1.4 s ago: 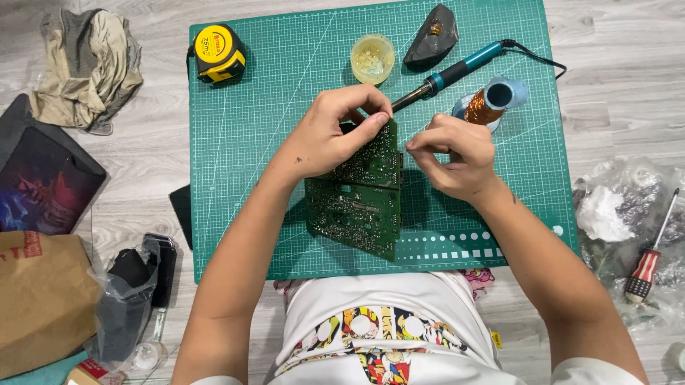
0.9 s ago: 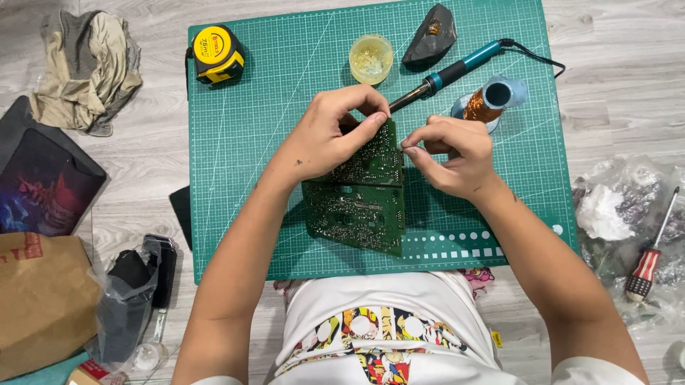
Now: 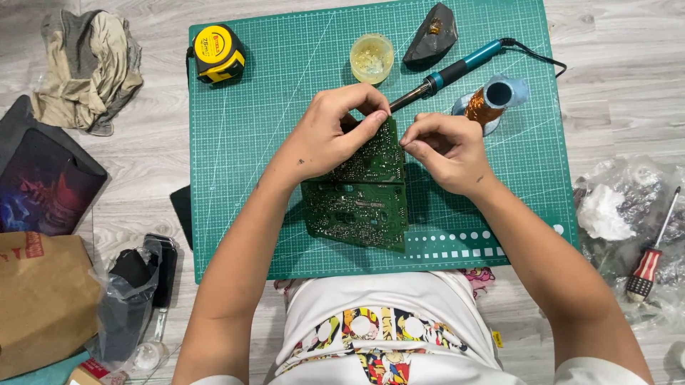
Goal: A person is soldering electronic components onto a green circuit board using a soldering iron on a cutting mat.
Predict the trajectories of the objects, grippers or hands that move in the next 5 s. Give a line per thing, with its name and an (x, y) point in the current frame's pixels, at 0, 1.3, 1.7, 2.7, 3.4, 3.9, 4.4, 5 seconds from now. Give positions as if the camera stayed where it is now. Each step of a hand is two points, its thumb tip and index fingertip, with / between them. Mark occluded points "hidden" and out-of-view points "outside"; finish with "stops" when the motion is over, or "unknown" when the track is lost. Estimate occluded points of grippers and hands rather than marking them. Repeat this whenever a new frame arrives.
right hand: (406, 140)/(405, 147) (407, 137)/(403, 140) (405, 141)/(403, 143) (399, 139)/(402, 142) (399, 142)/(394, 139) (402, 140)/(388, 139) (405, 131)/(403, 129) (404, 137)/(405, 142)

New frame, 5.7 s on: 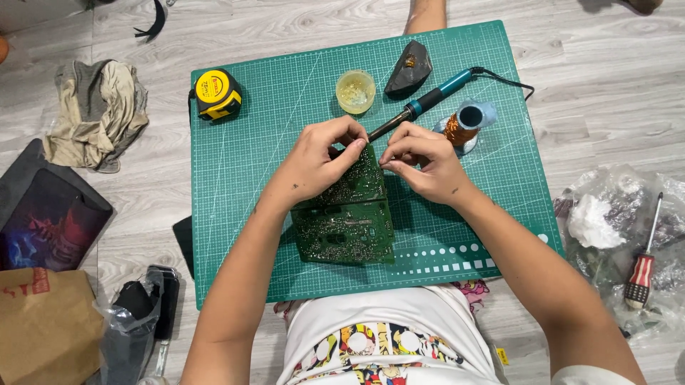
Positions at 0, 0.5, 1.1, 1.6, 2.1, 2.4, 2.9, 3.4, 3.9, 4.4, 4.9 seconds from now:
green circuit board: (341, 205) (342, 205) (341, 204) (340, 203) (336, 209) (336, 214) (336, 216) (336, 216) (337, 217) (334, 222) (338, 216)
left hand: (360, 141)/(364, 145) (360, 140)/(363, 146) (360, 141)/(364, 145) (359, 138)/(362, 144) (353, 149)/(357, 151) (356, 164)/(357, 163) (374, 153)/(381, 146) (355, 136)/(359, 138) (355, 162)/(357, 162) (361, 168)/(364, 174) (353, 149)/(359, 152)
right hand: (384, 159)/(383, 164) (384, 159)/(383, 164) (385, 155)/(381, 164) (383, 162)/(382, 165) (389, 153)/(388, 154) (388, 147)/(388, 146) (387, 148)/(385, 148) (395, 150)/(388, 150) (398, 151)/(394, 150) (403, 154)/(401, 154) (399, 175)/(399, 174)

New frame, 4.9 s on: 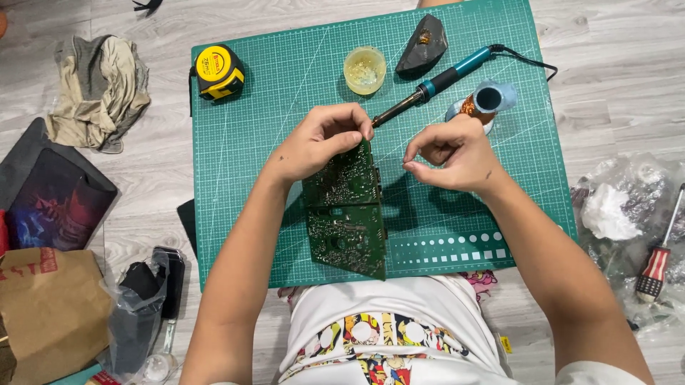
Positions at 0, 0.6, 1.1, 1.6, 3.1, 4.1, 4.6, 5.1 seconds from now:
green circuit board: (344, 205) (346, 192) (348, 180) (349, 177) (347, 178) (348, 155) (353, 159) (354, 160)
left hand: (361, 134)/(368, 137) (353, 120)/(359, 120) (346, 106)/(353, 104) (343, 102)/(350, 102) (343, 102)/(348, 101) (314, 103)/(316, 97) (331, 113)/(332, 106) (337, 115)/(338, 110)
right hand: (409, 162)/(410, 161) (405, 169)/(406, 167) (408, 158)/(409, 158) (410, 164)/(410, 163) (403, 166)/(400, 168) (411, 135)/(417, 133) stops

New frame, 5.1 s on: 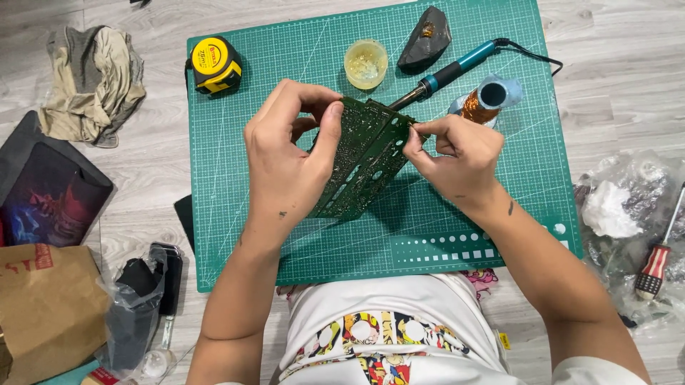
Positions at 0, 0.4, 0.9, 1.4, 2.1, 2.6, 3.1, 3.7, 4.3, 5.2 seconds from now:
green circuit board: (355, 157) (355, 152) (355, 151) (350, 146) (338, 175) (357, 196) stops
blue spool of copper wire: (483, 104) (483, 104) (483, 104) (483, 104) (483, 104) (483, 104) (483, 104) (483, 104) (483, 104) (503, 116)
left hand: (339, 110)/(339, 105) (335, 99)/(337, 92) (340, 94)/(342, 88) (327, 80)/(329, 76) (342, 105)/(347, 106) (387, 142)/(394, 132) (373, 151)/(379, 152) (343, 128)/(342, 133) (311, 109)/(309, 110) (469, 110)/(470, 109)
right hand: (414, 130)/(420, 130) (415, 124)/(421, 123) (414, 122)/(414, 117) (414, 121)/(415, 114) (432, 114)/(438, 113) (406, 135)/(403, 132) (393, 149)/(390, 150) (406, 134)/(404, 133) (524, 89)/(519, 97) (500, 106)/(501, 121)

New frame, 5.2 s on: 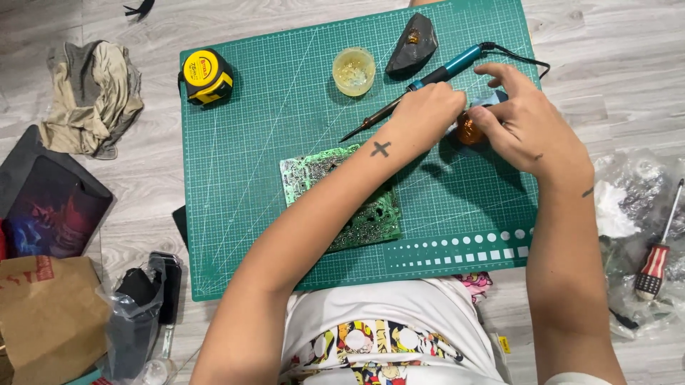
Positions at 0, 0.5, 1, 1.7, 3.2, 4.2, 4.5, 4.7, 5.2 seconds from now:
blue spool of copper wire: (474, 123) (478, 125) (472, 129) (491, 111) (474, 110) stops
left hand: (448, 115)/(448, 113) (458, 105)/(457, 103) (423, 91)/(440, 68) (276, 41)/(273, 40) (305, 138)/(306, 138) (318, 142)/(319, 145) (308, 137)/(310, 138) (328, 153)/(321, 145) (331, 158)/(326, 156)
right hand: (473, 112)/(476, 126) (481, 113)/(477, 125) (469, 108)/(488, 126) (482, 95)/(513, 106) (374, 148)/(365, 97) (361, 144)/(349, 147) (364, 142)/(352, 144) (359, 146)/(348, 150) (357, 152)/(345, 154)

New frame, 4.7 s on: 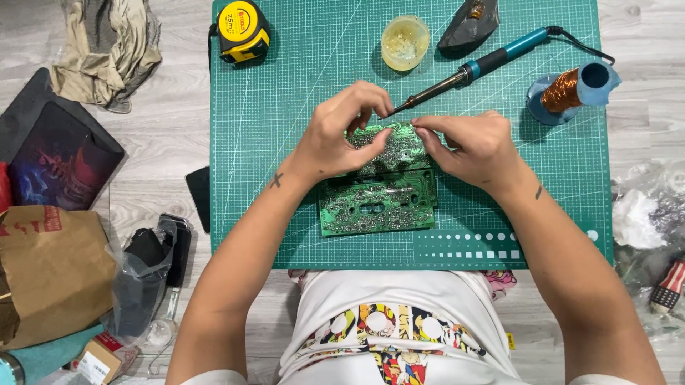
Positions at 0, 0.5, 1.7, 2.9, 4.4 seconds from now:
left hand: (387, 123)/(386, 114) (392, 129)/(390, 126) (365, 107)/(372, 103) (375, 123)/(380, 118) (375, 129)/(378, 122)
right hand: (423, 119)/(411, 122) (418, 125)/(405, 126) (429, 135)/(429, 127) (416, 136)/(417, 130) (422, 132)/(420, 128)

